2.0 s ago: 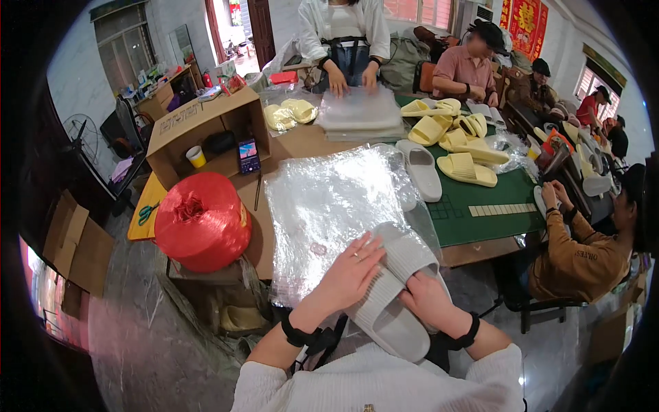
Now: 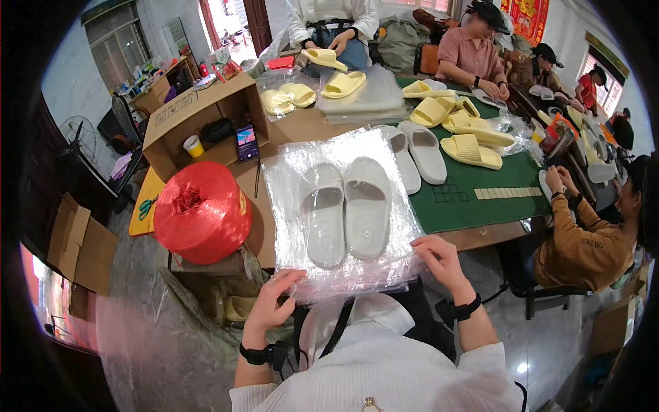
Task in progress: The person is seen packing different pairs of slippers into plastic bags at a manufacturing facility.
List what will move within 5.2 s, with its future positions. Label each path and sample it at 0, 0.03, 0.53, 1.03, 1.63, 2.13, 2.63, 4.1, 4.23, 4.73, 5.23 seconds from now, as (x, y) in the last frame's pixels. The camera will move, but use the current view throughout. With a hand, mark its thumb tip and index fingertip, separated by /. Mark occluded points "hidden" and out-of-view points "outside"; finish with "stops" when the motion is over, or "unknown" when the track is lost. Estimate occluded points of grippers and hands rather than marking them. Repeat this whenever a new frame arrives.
pair of light grey slippers: (347, 211) (347, 211) (347, 211) (347, 211) (348, 206) (349, 206) (360, 193) (214, 327) (206, 301) hidden hidden
clear plastic bag: (345, 218) (344, 219) (348, 213) (344, 210) (346, 207) (344, 204) (360, 190) (219, 328) (209, 302) hidden hidden
left hand: (295, 295)/(303, 274) (294, 298)/(303, 276) (311, 267)/(315, 267) (311, 246)/(309, 257) (333, 255)/(328, 237) (342, 252)/(306, 232) (345, 243)/(322, 220) (189, 349)/(192, 342) (192, 317)/(198, 313) (227, 266)/(233, 262) (227, 275)/(223, 269)
right hand: (421, 253)/(417, 252) (421, 250)/(417, 250) (427, 225)/(422, 232) (413, 229)/(420, 215) (361, 267)/(358, 236) (378, 246)/(391, 217) (386, 243)/(407, 210) (400, 257)/(401, 243) (399, 257)/(401, 244) (400, 258)/(402, 247) (396, 262)/(400, 250)

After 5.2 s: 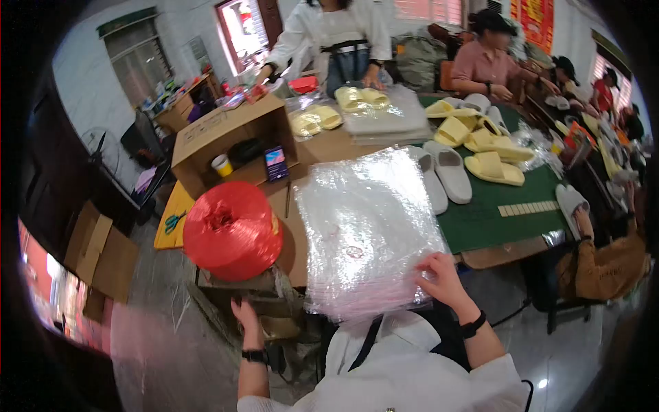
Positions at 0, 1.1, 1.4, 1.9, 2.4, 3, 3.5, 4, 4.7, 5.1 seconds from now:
pair of light grey slippers: hidden (514, 219) (510, 221) (500, 225) (491, 239) (489, 266) (498, 273) (489, 275) (448, 285) (411, 249)
clear plastic bag: (369, 229) (369, 229) (369, 229) (369, 229) (369, 229) (369, 229) (375, 227) (379, 223) (377, 221) (389, 227)
left hand: (259, 285)/(255, 279) (372, 271)/(372, 253) (373, 273)/(371, 254) unknown
right hand: (430, 281)/(434, 269) (497, 239)/(502, 230) (516, 225)/(527, 213) (506, 230)/(510, 226) (496, 238)/(502, 238) (497, 273)/(501, 263) (504, 277)/(509, 264) (498, 287)/(502, 270) (454, 296)/(461, 287) (424, 259)/(428, 252)

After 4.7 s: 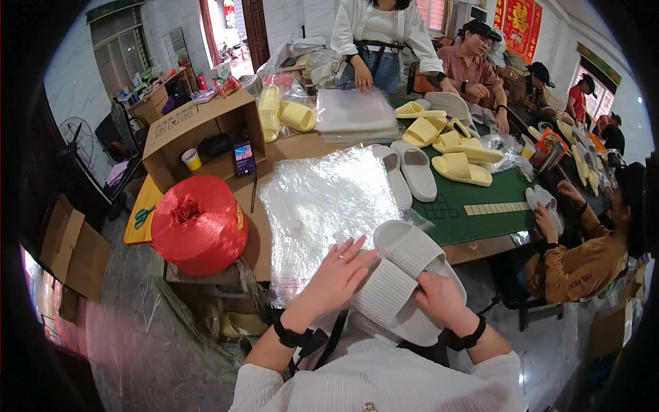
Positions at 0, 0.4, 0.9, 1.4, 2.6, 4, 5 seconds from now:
pair of light grey slippers: (406, 280) (365, 246) (343, 218) stops
clear plastic bag: (332, 219) (343, 226) (338, 220) (339, 227) (341, 223) (344, 218) (346, 219)
left hand: (362, 269)/(373, 250) (389, 286)/(407, 267) (352, 292)/(370, 280) (284, 271)/(291, 287) (295, 285)/(302, 278) (324, 274)/(322, 252) (325, 273)/(321, 252)
right hand: (413, 291)/(419, 283) (380, 256)/(384, 249) (338, 222)/(345, 214) (430, 267)/(429, 279) (408, 254)/(408, 250) (365, 269)/(365, 243) (365, 269)/(366, 243)

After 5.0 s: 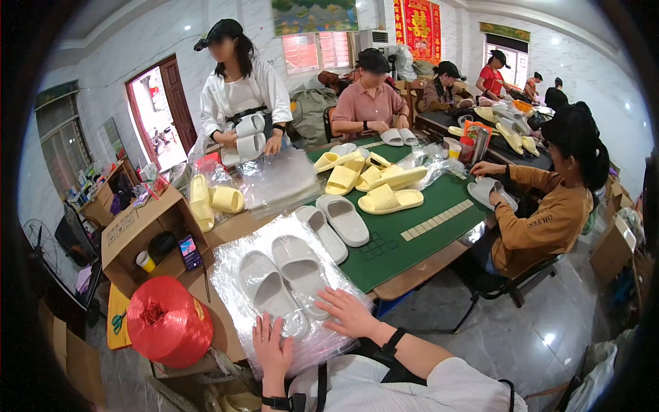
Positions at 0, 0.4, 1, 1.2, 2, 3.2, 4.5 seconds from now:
left hand: (291, 338)/(280, 320) (291, 338)/(280, 320) (291, 338)/(280, 320) (290, 338)/(280, 320) (278, 352)/(252, 340) (299, 323)/(291, 326) (284, 336)/(283, 315)
right hand: (326, 324)/(316, 302) (325, 324)/(316, 301) (326, 324)/(316, 301) (325, 324)/(317, 301) (325, 323)/(316, 300) (327, 323)/(317, 300) (342, 311)/(341, 295)

